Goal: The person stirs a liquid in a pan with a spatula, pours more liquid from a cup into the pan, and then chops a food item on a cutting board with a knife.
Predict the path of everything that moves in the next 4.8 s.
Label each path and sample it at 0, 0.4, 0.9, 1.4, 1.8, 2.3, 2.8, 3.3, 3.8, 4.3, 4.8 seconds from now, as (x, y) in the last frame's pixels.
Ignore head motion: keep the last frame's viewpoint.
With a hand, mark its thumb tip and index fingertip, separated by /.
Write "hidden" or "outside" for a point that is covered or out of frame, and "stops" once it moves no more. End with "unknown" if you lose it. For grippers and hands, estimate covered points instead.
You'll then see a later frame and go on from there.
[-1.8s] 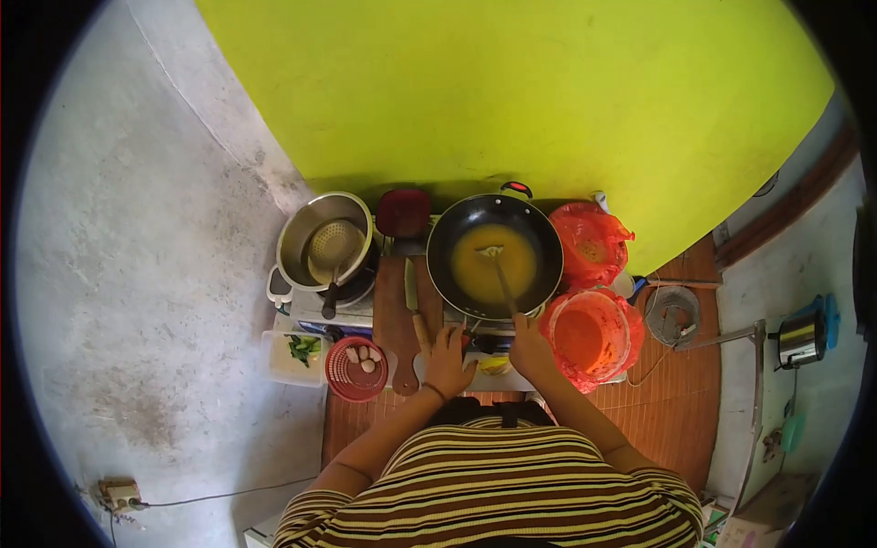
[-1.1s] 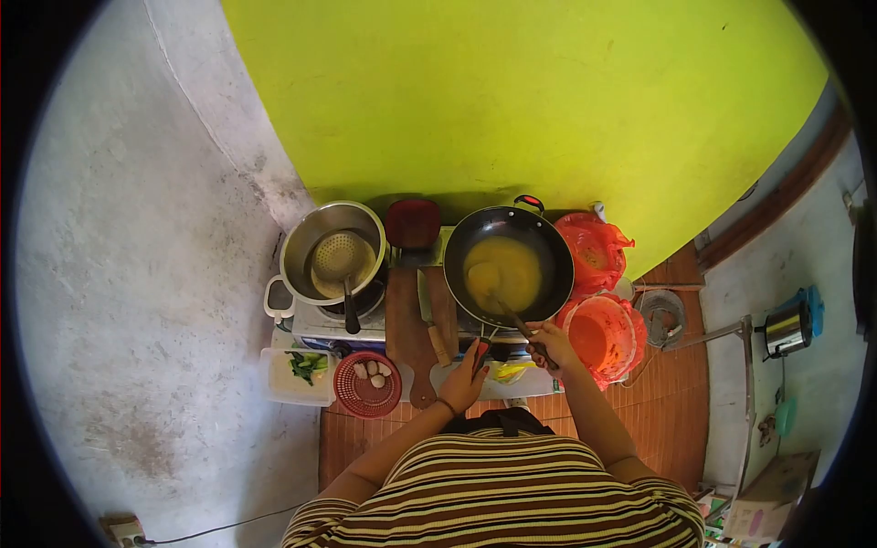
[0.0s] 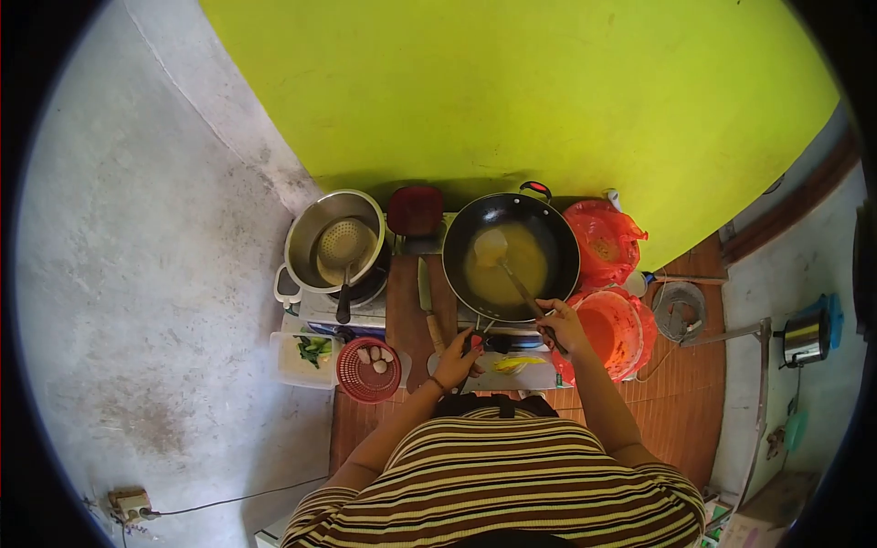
metal spatula with dark handle: (521, 288) (557, 283) (532, 297) (547, 296) (519, 311) (538, 258) (514, 294) (563, 269) (531, 311) (545, 268) (528, 303)
left hand: (477, 350)/(470, 328) (479, 346)/(479, 341) stops
right hand: (542, 320)/(537, 304) (570, 324)/(569, 305) (553, 328)/(548, 312) (568, 335)/(564, 320) (541, 331)/(535, 320) (550, 296)/(551, 279) (539, 318)/(533, 304) (579, 313)/(579, 295) (552, 336)/(545, 323) (559, 308)/(561, 287) (543, 330)/(541, 315)

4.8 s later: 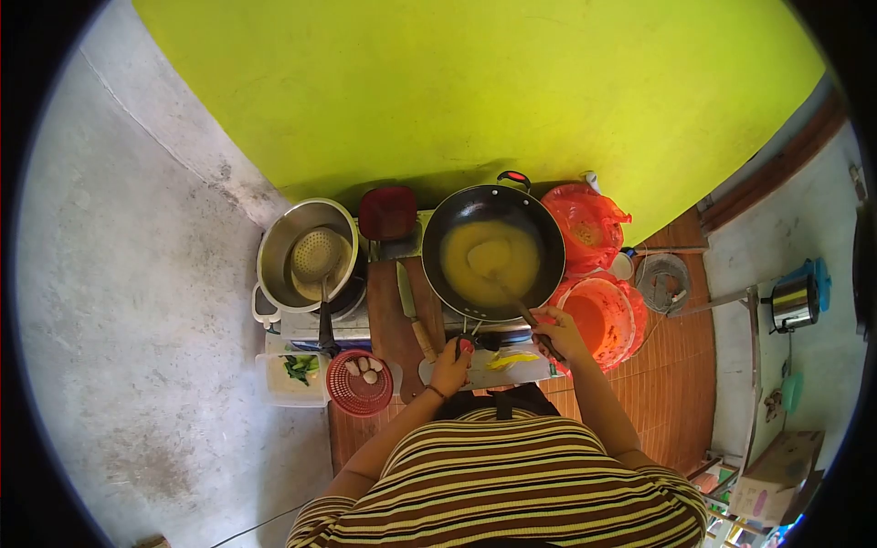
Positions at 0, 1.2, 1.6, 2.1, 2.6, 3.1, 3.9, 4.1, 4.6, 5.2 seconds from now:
metal spatula with dark handle: (517, 301) (496, 294) (535, 317) (502, 281) (531, 282) (537, 329) (501, 268) (499, 285) (523, 326) (515, 291)
right hand: (535, 328)/(531, 312) (522, 322)/(515, 306) (568, 357)/(557, 332) (529, 331)/(522, 306) (553, 334)/(548, 309) (567, 376)/(559, 353) (524, 316)/(518, 292) (527, 332)/(518, 307) (554, 372)/(544, 348) (538, 333)/(532, 311)

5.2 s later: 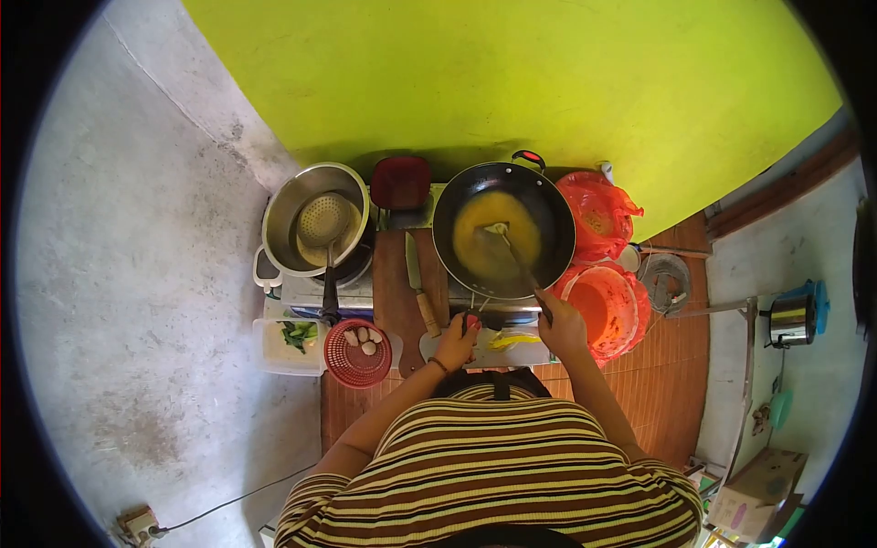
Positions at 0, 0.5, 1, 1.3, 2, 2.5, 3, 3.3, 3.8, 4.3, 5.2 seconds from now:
metal spatula with dark handle: (525, 270) (538, 272) (533, 263) (558, 262) (526, 272) (510, 268) (507, 265) (512, 274) stops
left hand: (476, 327)/(470, 315) (475, 327)/(469, 316) (476, 327)/(471, 316) (476, 327)/(469, 316) (477, 327)/(471, 318) (479, 328)/(468, 314) (452, 335)/(437, 315) (403, 351)/(388, 338) (389, 364)/(378, 350) (427, 378)/(415, 357) (337, 357)/(333, 341)
right hand: (545, 315)/(541, 291) (554, 303)/(550, 294) (553, 303)/(549, 289) (569, 302)/(570, 286) (546, 318)/(543, 300) (530, 324)/(524, 297) (494, 315)/(486, 296) (418, 349)/(405, 338) (399, 371)/(388, 362) (435, 379)/(421, 368) (364, 367)/(353, 346)

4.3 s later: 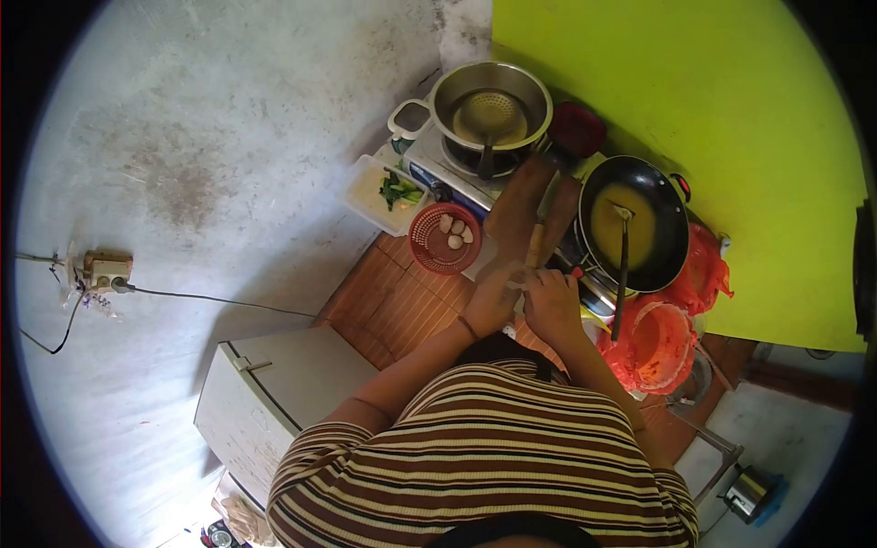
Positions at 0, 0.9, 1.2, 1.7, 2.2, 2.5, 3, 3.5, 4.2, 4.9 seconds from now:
kitchen knife with wooden handle: (541, 218) (541, 218) (541, 218) (541, 218) (541, 218) (541, 218) (539, 215) (522, 222) (521, 237) (518, 228)
pale meatball: (445, 223) hidden hidden hidden hidden hidden hidden (501, 207) (519, 206) (519, 207)
left hand: (520, 291)/(524, 267) (442, 225)/(447, 210) (449, 229)/(450, 216) (441, 232)/(448, 225) (447, 226)/(452, 218) (451, 234)/(458, 226) (446, 228)/(449, 222) (501, 211)/(500, 201) (515, 207)/(517, 194) (509, 207)/(514, 197)
right hand: (530, 295)/(526, 278) (464, 248)/(465, 224) (461, 251)/(462, 233) (464, 257)/(471, 239) (467, 259)/(473, 239) (478, 249)/(489, 230) (513, 238)/(529, 222) (505, 245)/(522, 227) (505, 256)/(527, 247) (500, 257)/(520, 233)

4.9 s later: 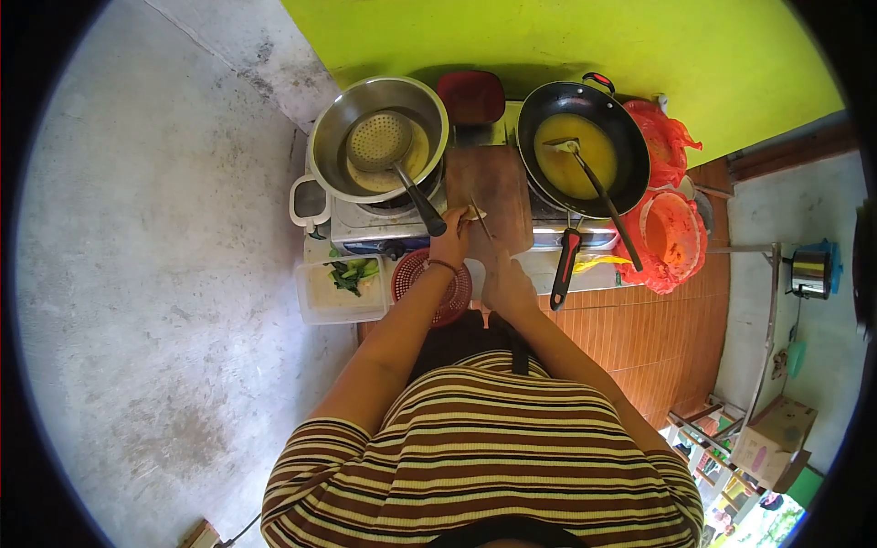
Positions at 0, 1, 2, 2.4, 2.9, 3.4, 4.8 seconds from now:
kitchen knife with wooden handle: (491, 238) (486, 235) (476, 223) (475, 221) (471, 211) (474, 213) (499, 233)
right hand: (496, 278)/(498, 243) (498, 278)/(493, 238) (490, 266)/(482, 228) (486, 257)/(478, 222) (482, 247)/(474, 217) (482, 248)/(479, 213) (511, 274)/(512, 232)

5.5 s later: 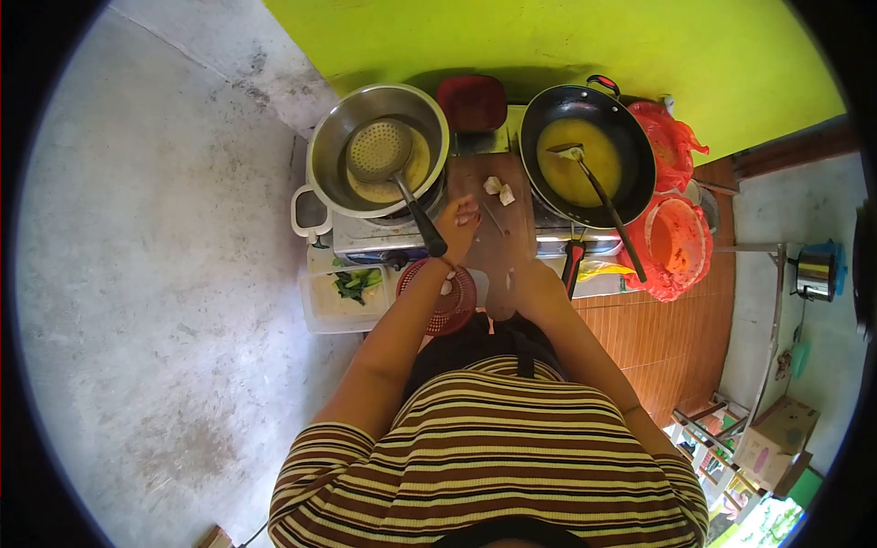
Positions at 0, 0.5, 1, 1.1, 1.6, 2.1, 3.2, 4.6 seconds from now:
kitchen knife with wooden handle: (504, 238) (473, 293) (471, 299) (472, 298) (497, 264) (496, 247) (495, 244) (491, 241)
pale meatball: hidden hidden hidden hidden (460, 243) (471, 227) (475, 223) (478, 217)
left hand: (473, 218)/(471, 198) (439, 287)/(438, 279) (452, 286)/(443, 278) (452, 287)/(442, 277) (464, 255)/(456, 240) (472, 233)/(467, 222) stops
right hand: (515, 279)/(515, 238) (488, 317)/(473, 285) (490, 321)/(475, 295) (491, 321)/(474, 295) (504, 292)/(511, 276) (502, 271)/(512, 262) (505, 271)/(512, 263) (496, 266)/(505, 258)

